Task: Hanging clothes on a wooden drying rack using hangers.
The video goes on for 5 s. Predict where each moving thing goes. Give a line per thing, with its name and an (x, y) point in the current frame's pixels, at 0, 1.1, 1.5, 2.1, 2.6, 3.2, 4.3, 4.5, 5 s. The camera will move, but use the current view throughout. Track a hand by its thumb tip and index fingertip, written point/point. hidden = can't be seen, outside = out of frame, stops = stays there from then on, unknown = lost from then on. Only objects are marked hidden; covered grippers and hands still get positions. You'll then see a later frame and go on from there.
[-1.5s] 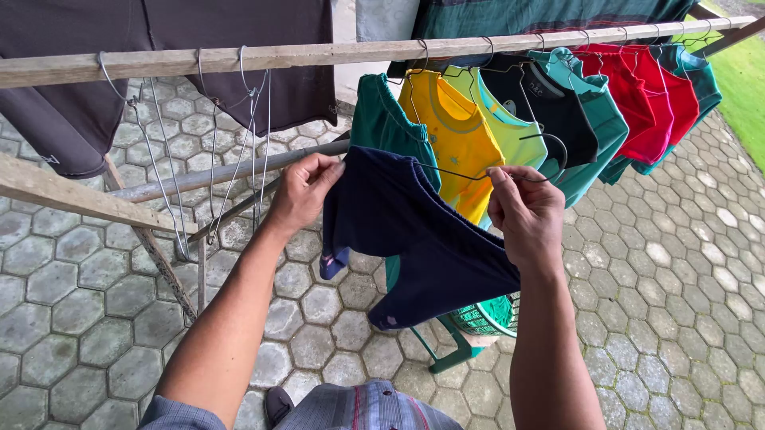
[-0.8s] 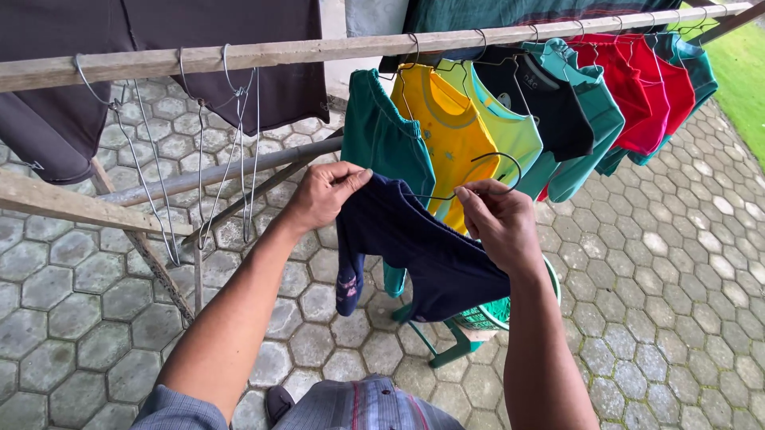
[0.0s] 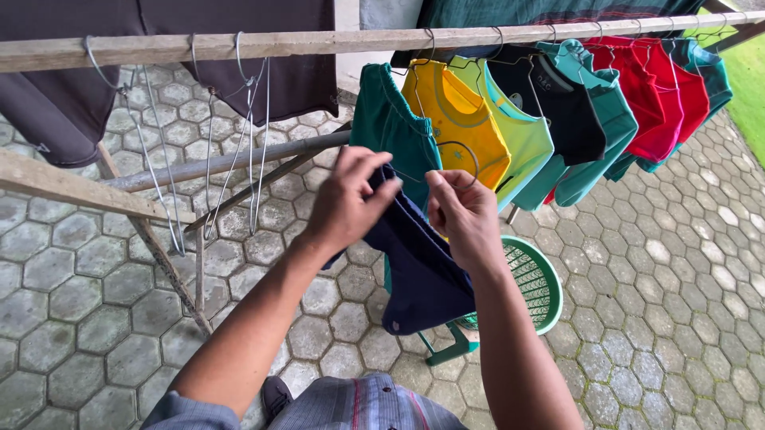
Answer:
navy blue child's pants: (412, 253) (400, 249) (386, 245) (360, 212) (352, 216) (350, 207) (366, 212) stops
black wire hanger: (433, 185) (409, 122) (389, 92) (351, 77) (346, 82) (347, 82) (358, 67) hidden hidden
left hand: (397, 184)/(389, 157) (423, 174)/(393, 153) (416, 156)/(404, 140) (369, 133)/(374, 127) (367, 141)/(370, 132) (379, 154)/(366, 136) (420, 193)/(406, 157) (479, 244)/(477, 232) (466, 288)/(464, 281)
right hand: (435, 176)/(429, 181) (430, 216)/(428, 215) (408, 192)/(405, 187) (366, 171)/(373, 172) (362, 177)/(366, 172) (369, 182)/(370, 169) (406, 199)/(410, 184) (449, 243)/(452, 235) (495, 304)/(495, 304)

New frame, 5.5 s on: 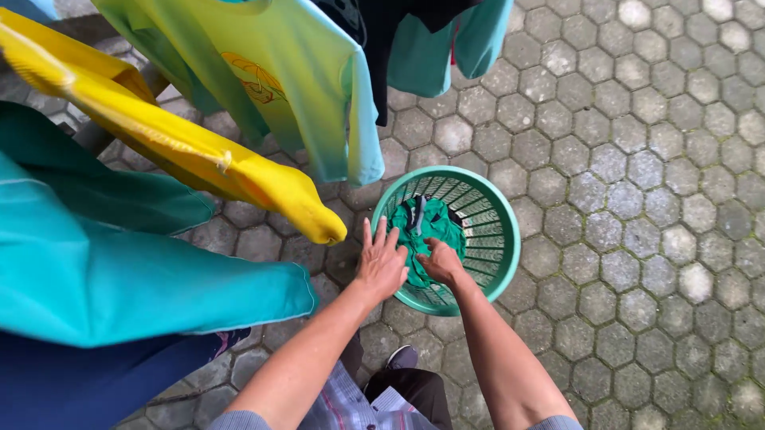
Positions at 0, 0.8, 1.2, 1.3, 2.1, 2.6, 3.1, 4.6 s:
green printed shirt with dark sleeves: (424, 233) (440, 240) (495, 278) (509, 294) (543, 383) outside outside outside
left hand: (406, 272)/(399, 254) (431, 268)/(424, 242) (470, 240)/(480, 228) (490, 232)/(502, 217) (557, 227)/(562, 228) (555, 294)/(529, 235) (547, 404)/(550, 339) outside
right hand: (417, 257)/(426, 239) (441, 228)/(447, 230) (528, 234)/(535, 213) (561, 242)/(564, 212) (574, 296)/(590, 298) (590, 339)/(610, 350) outside outside

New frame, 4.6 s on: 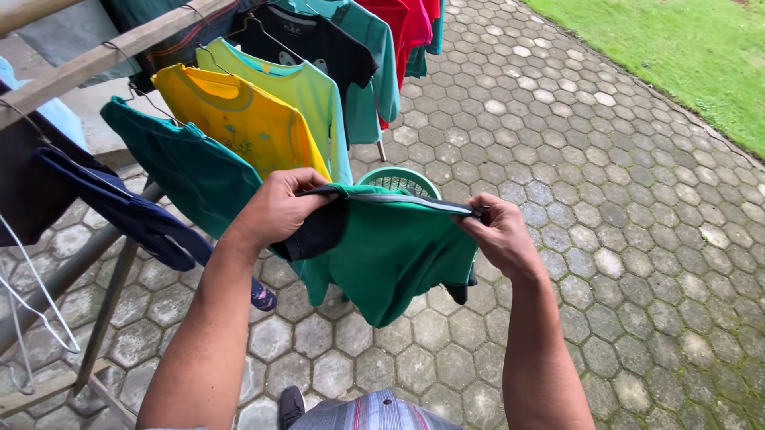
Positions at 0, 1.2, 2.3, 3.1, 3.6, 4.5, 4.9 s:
green printed shirt with dark sleeves: (385, 248) (314, 243) (367, 260) (349, 280) (353, 276) (346, 274) (341, 283)
left hand: (333, 196)/(336, 197) (331, 185)/(353, 190) (351, 233)/(357, 240) (339, 196)/(355, 200) (367, 218)/(367, 211) (333, 220)/(341, 220) (327, 213)/(334, 216)
right hand: (458, 219)/(461, 219) (345, 219)/(351, 187) (426, 185)/(425, 191) (366, 249)/(363, 227) (383, 219)/(367, 217) (387, 216)/(378, 224) (379, 246)/(385, 233)

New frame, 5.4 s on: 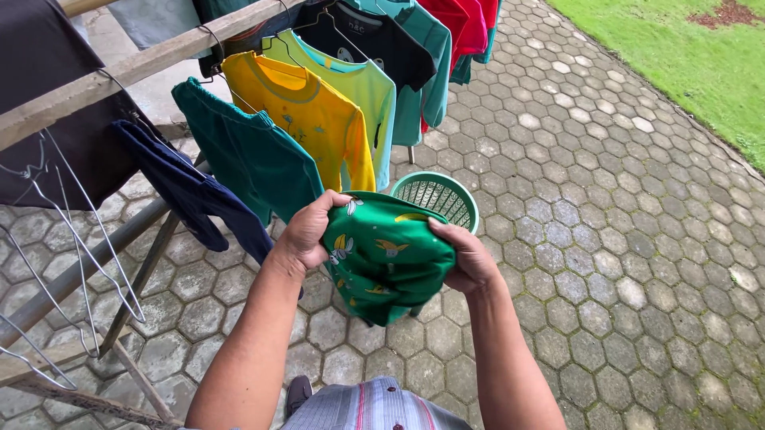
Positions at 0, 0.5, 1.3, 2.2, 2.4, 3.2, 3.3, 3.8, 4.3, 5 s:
green printed shirt with dark sleeves: (385, 257) (398, 275) (378, 264) (387, 263) (377, 267) (379, 244) (376, 246) (361, 269) (379, 276) (380, 288)
left hand: (346, 197)/(364, 205) (384, 255)/(385, 254) (360, 203)/(372, 205) (371, 204)/(385, 207) (370, 196)/(382, 198) (346, 206)/(345, 203) (354, 205)/(350, 200) (379, 238)/(361, 224) (366, 241)/(372, 227) (380, 262)/(386, 256)
right hand: (436, 221)/(423, 228) (453, 207)/(436, 211) (418, 236)/(406, 239) (414, 237)/(407, 228) (389, 251)/(387, 237) (419, 209)/(412, 202) (411, 215)/(411, 195) (394, 225)/(392, 220) (378, 253)/(384, 231) (409, 239)/(394, 230)

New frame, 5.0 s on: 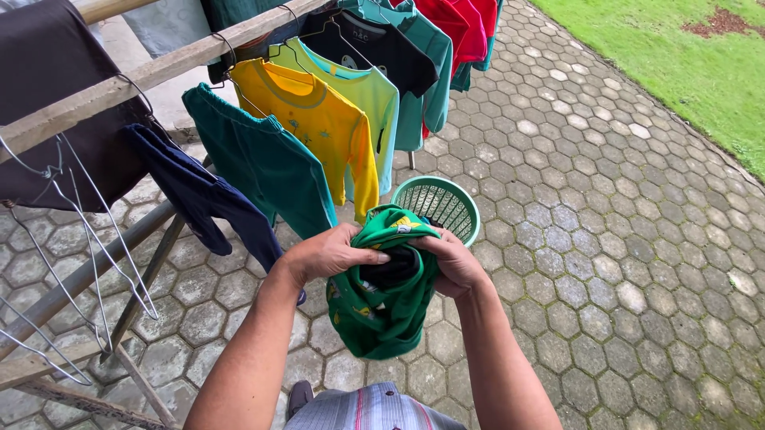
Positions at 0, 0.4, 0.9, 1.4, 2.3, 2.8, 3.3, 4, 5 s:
green printed shirt with dark sleeves: (385, 287) (390, 295) (383, 269) (389, 274) (369, 245) (377, 251) (389, 252) (433, 257) (368, 275)
left hand: (385, 261)/(390, 256) (391, 242)/(411, 230) (378, 221)/(392, 211) (384, 232)/(400, 216) (367, 202)/(376, 198) (357, 194)/(371, 197) (350, 185)/(367, 191) (417, 256)/(407, 203) (400, 202)/(404, 209)
right hand: (413, 238)/(398, 230) (431, 219)/(407, 222) (421, 237)/(407, 220) (414, 228)/(413, 211) (412, 224)/(427, 188) (435, 217)/(435, 221) (451, 210)/(446, 213) (492, 186)/(482, 186) (421, 213)/(426, 195)

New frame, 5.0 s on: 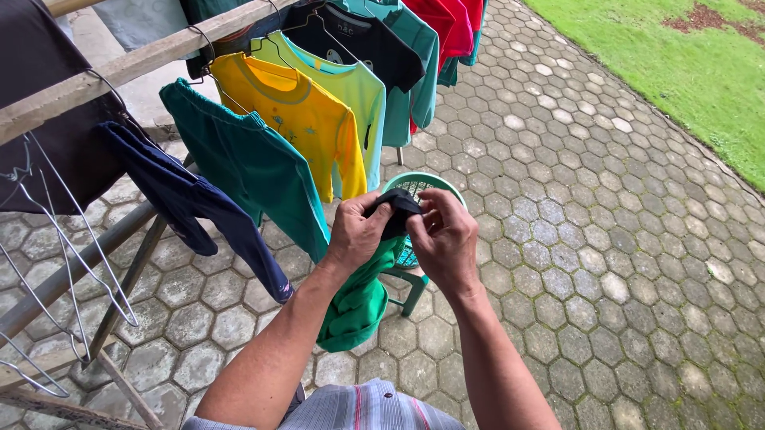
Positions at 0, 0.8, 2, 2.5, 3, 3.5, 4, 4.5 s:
green printed shirt with dark sleeves: (362, 277) (372, 266) (398, 278) (382, 263) (391, 268) (410, 258) (394, 249) (386, 276)
left hand: (394, 203)/(398, 210) (379, 195)/(393, 207) (409, 211)/(407, 217) (399, 244)/(391, 235) (359, 201)/(364, 206) (390, 227)/(380, 233) (414, 231)/(414, 233) (383, 202)/(386, 217)
right hand: (416, 215)/(421, 196) (411, 219)/(418, 214) (411, 238)/(426, 224) (424, 220)/(418, 222) (464, 199)/(454, 203) (443, 202)/(430, 201) (428, 204)/(417, 203) (404, 236)/(410, 202)

